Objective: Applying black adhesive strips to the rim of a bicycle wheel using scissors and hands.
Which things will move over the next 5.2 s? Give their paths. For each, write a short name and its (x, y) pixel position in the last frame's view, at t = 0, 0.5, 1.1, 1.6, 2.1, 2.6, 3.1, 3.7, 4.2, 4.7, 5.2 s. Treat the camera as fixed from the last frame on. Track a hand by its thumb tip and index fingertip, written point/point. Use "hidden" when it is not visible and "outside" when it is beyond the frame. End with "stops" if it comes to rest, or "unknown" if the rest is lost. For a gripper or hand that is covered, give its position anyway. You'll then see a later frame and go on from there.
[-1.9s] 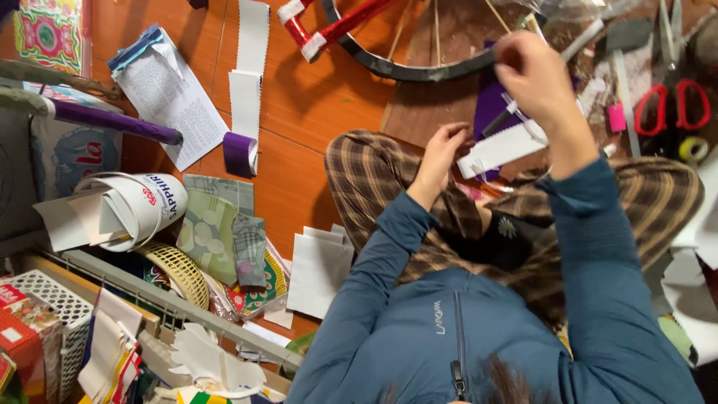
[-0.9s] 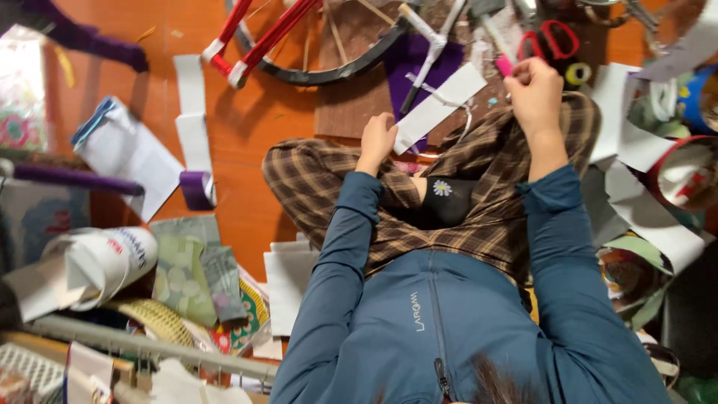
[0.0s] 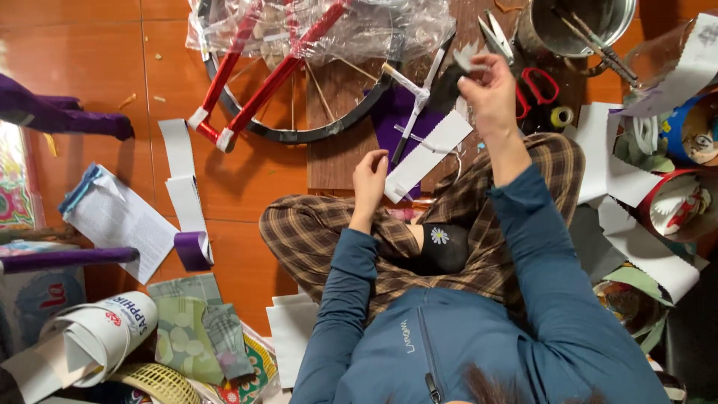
small black paper scrap: (469, 63) (409, 168) (401, 163) (403, 168) (409, 167) (407, 167) (296, 179) (267, 260) stops
black paper sheet: (592, 241) (592, 241) (592, 241) (592, 241) (592, 241) (592, 241) (592, 241) (564, 251) (555, 226) (555, 226) (571, 239)
left hand: (385, 161)/(386, 153) (406, 166)/(401, 153) (404, 167)/(396, 157) (400, 166)/(393, 154) (395, 160)/(397, 153) (397, 157)/(393, 150) (301, 182)/(299, 173) (256, 243)/(241, 235) (248, 191)/(247, 187) (253, 191)/(253, 190) (271, 188)/(270, 186)
right hand: (461, 83)/(471, 61) (418, 161)/(429, 123) (397, 183)/(408, 162) (411, 170)/(411, 153) (414, 169)/(410, 155) (413, 180)/(410, 161) (471, 177)/(467, 159) (585, 226)/(596, 222) (572, 207)/(589, 193) (614, 263)/(604, 270) (564, 276)/(569, 278)

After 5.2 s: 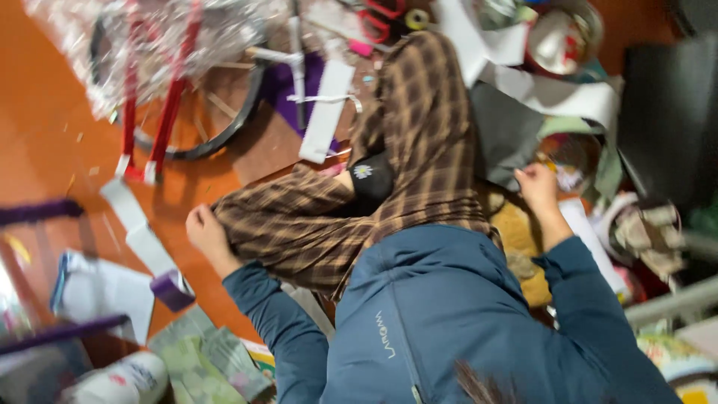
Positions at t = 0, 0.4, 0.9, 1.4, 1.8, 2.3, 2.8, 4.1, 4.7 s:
black paper sheet: (505, 135) (510, 139) (521, 116) (267, 110) (268, 112) (264, 108) (246, 103) (202, 124) (216, 116)
red-handled scissors: (379, 13) (379, 13) (379, 13) (379, 13) (379, 13) (379, 13) (379, 13) outside (355, 15)
left hand: (203, 203)/(205, 204) (195, 208)/(196, 208) (206, 199)/(204, 199) (232, 145)/(258, 133) (235, 142)/(225, 128) (225, 138)/(235, 127) (241, 138)/(237, 130) (207, 147)/(203, 140) (213, 136)/(208, 135)
right hand: (516, 171)/(523, 170) (526, 172)/(535, 174) (525, 110)/(529, 92) (274, 156)/(269, 142) (274, 119)/(268, 101) (275, 127)/(253, 96) (267, 123)/(253, 103) outside (362, 18)/outside

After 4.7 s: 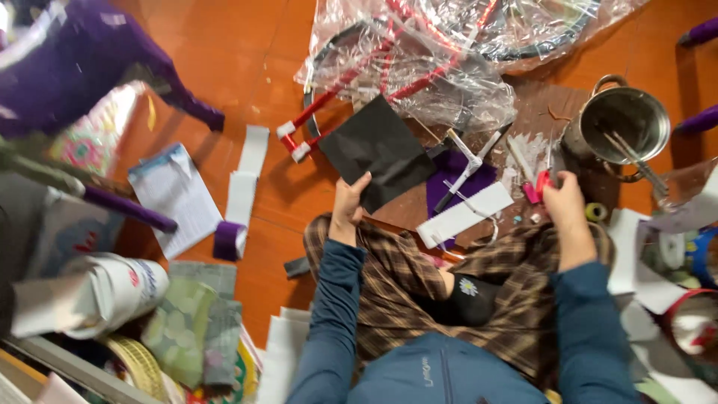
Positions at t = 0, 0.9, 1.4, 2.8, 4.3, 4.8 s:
black paper sheet: (377, 151) (264, 219) (267, 240) (303, 205) (371, 193) (345, 156)
red-handled scissors: (542, 182) (401, 283) (389, 296) (421, 284) (439, 253) (429, 280)
left hand: (371, 171)/(366, 165) (263, 244)/(253, 234) (270, 279)/(250, 267) (309, 231)/(298, 218) (359, 205)/(348, 187) (343, 183)/(321, 160)
right hand: (540, 184)/(556, 174) (399, 310)/(379, 285) (375, 329)/(359, 292) (416, 303)/(407, 286) (442, 244)/(426, 252) (430, 295)/(412, 271)

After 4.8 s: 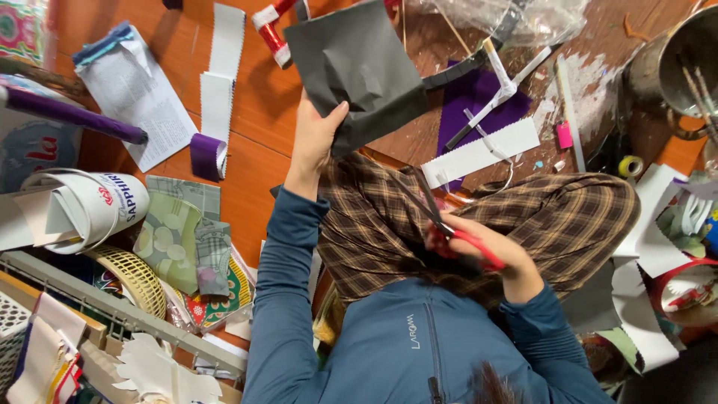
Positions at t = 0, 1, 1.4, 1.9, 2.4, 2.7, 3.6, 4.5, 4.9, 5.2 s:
black paper sheet: (357, 73) (347, 127) (335, 112) (365, 133) (386, 146) (393, 162) (370, 126) (261, 193) (281, 190) (281, 190)
red-handled scissors: (444, 228) (423, 234) (415, 233) (418, 222) (429, 225) (435, 222) (426, 179) (498, 165) (527, 145) (536, 142)
left hand: (354, 109)/(327, 76) (347, 196)/(318, 165) (338, 189)/(307, 157) (353, 202)/(332, 168) (371, 203)/(361, 173) (383, 215)/(378, 187) (369, 160)/(349, 131) (269, 216)/(249, 205) (264, 209)/(263, 209) (360, 142)/(360, 137)
right hand: (446, 247)/(427, 217) (406, 249)/(406, 224) (400, 246)/(401, 225) (401, 231)/(397, 198) (409, 232)/(411, 196) (416, 222)/(419, 183) (408, 177)/(414, 161) (481, 156)/(490, 153) (511, 146)/(523, 142) (431, 127)/(433, 120)

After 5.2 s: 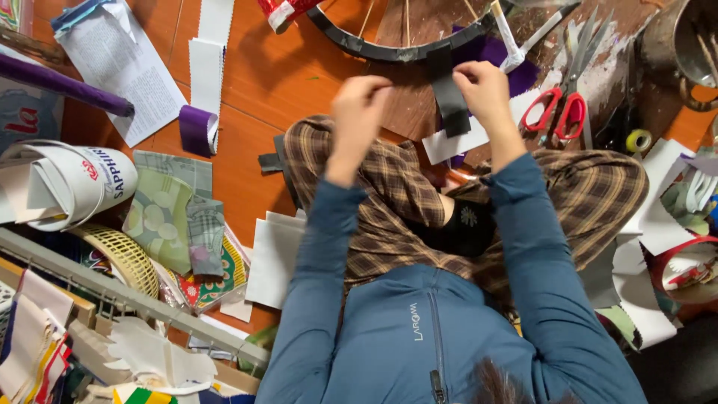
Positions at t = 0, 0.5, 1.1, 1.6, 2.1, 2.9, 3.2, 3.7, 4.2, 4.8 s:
long black paper strip: (448, 90) (427, 79) (406, 78) (409, 75) (416, 83) (448, 107) (462, 101) (471, 101) (461, 123) (481, 98)
wooden glue stick: outside outside outside outside outside outside outside outside (674, 58) (674, 71)
left hand: (383, 93)/(384, 87) (417, 93)/(411, 87) (413, 85)/(411, 87) (411, 80)/(412, 77) (404, 78)/(404, 76) (426, 88)/(424, 79) (423, 87)/(430, 85) (427, 88)/(433, 84) (418, 89)/(422, 77) (437, 82)/(440, 62)
right hand: (459, 77)/(460, 69) (443, 81)/(445, 80) (426, 92)/(431, 91) (425, 96)/(427, 92) (422, 110)/(422, 103) (465, 120)/(467, 105) (612, 95)/(613, 92) outside (631, 101)/(650, 85) (652, 102)/(649, 87)

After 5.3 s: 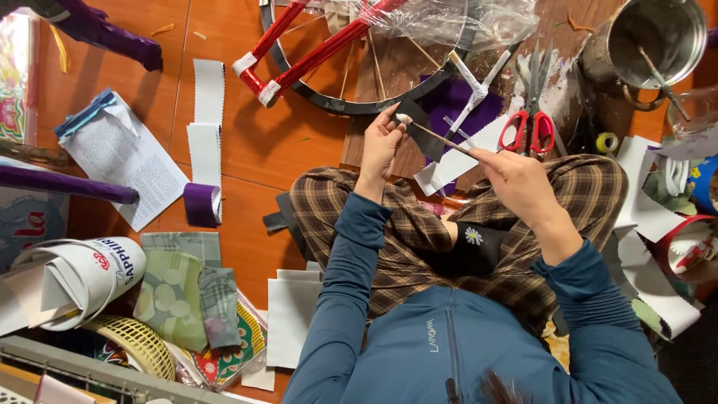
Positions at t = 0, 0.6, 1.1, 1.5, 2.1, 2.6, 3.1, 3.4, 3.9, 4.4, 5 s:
long black paper strip: (422, 128) (418, 124) (404, 115) (415, 127) (407, 144) (417, 148) (402, 145) (398, 140) (400, 157) (403, 186) (408, 200)
wooden glue stick: (438, 137) (458, 118) (452, 130) (681, 35) hidden hidden hidden hidden hidden hidden hidden
left hand: (405, 127)/(398, 102) (397, 121)/(393, 101) (395, 120)/(392, 101) (404, 130)/(407, 113) (398, 137)/(403, 122) (366, 107)/(358, 125) (364, 86)/(353, 115) (370, 90)/(355, 116) (379, 114)/(362, 132) (390, 162)/(366, 167) (396, 173)/(370, 171)
right hand: (484, 162)/(469, 153) (506, 152)/(488, 137) (509, 156)/(496, 146) (668, 57)/(663, 46) (413, 132)/(412, 137) (414, 135)/(416, 132) (400, 128)/(402, 123) (402, 128)/(405, 125) (403, 149)/(408, 148) (403, 180)/(407, 179) (417, 204)/(419, 194)

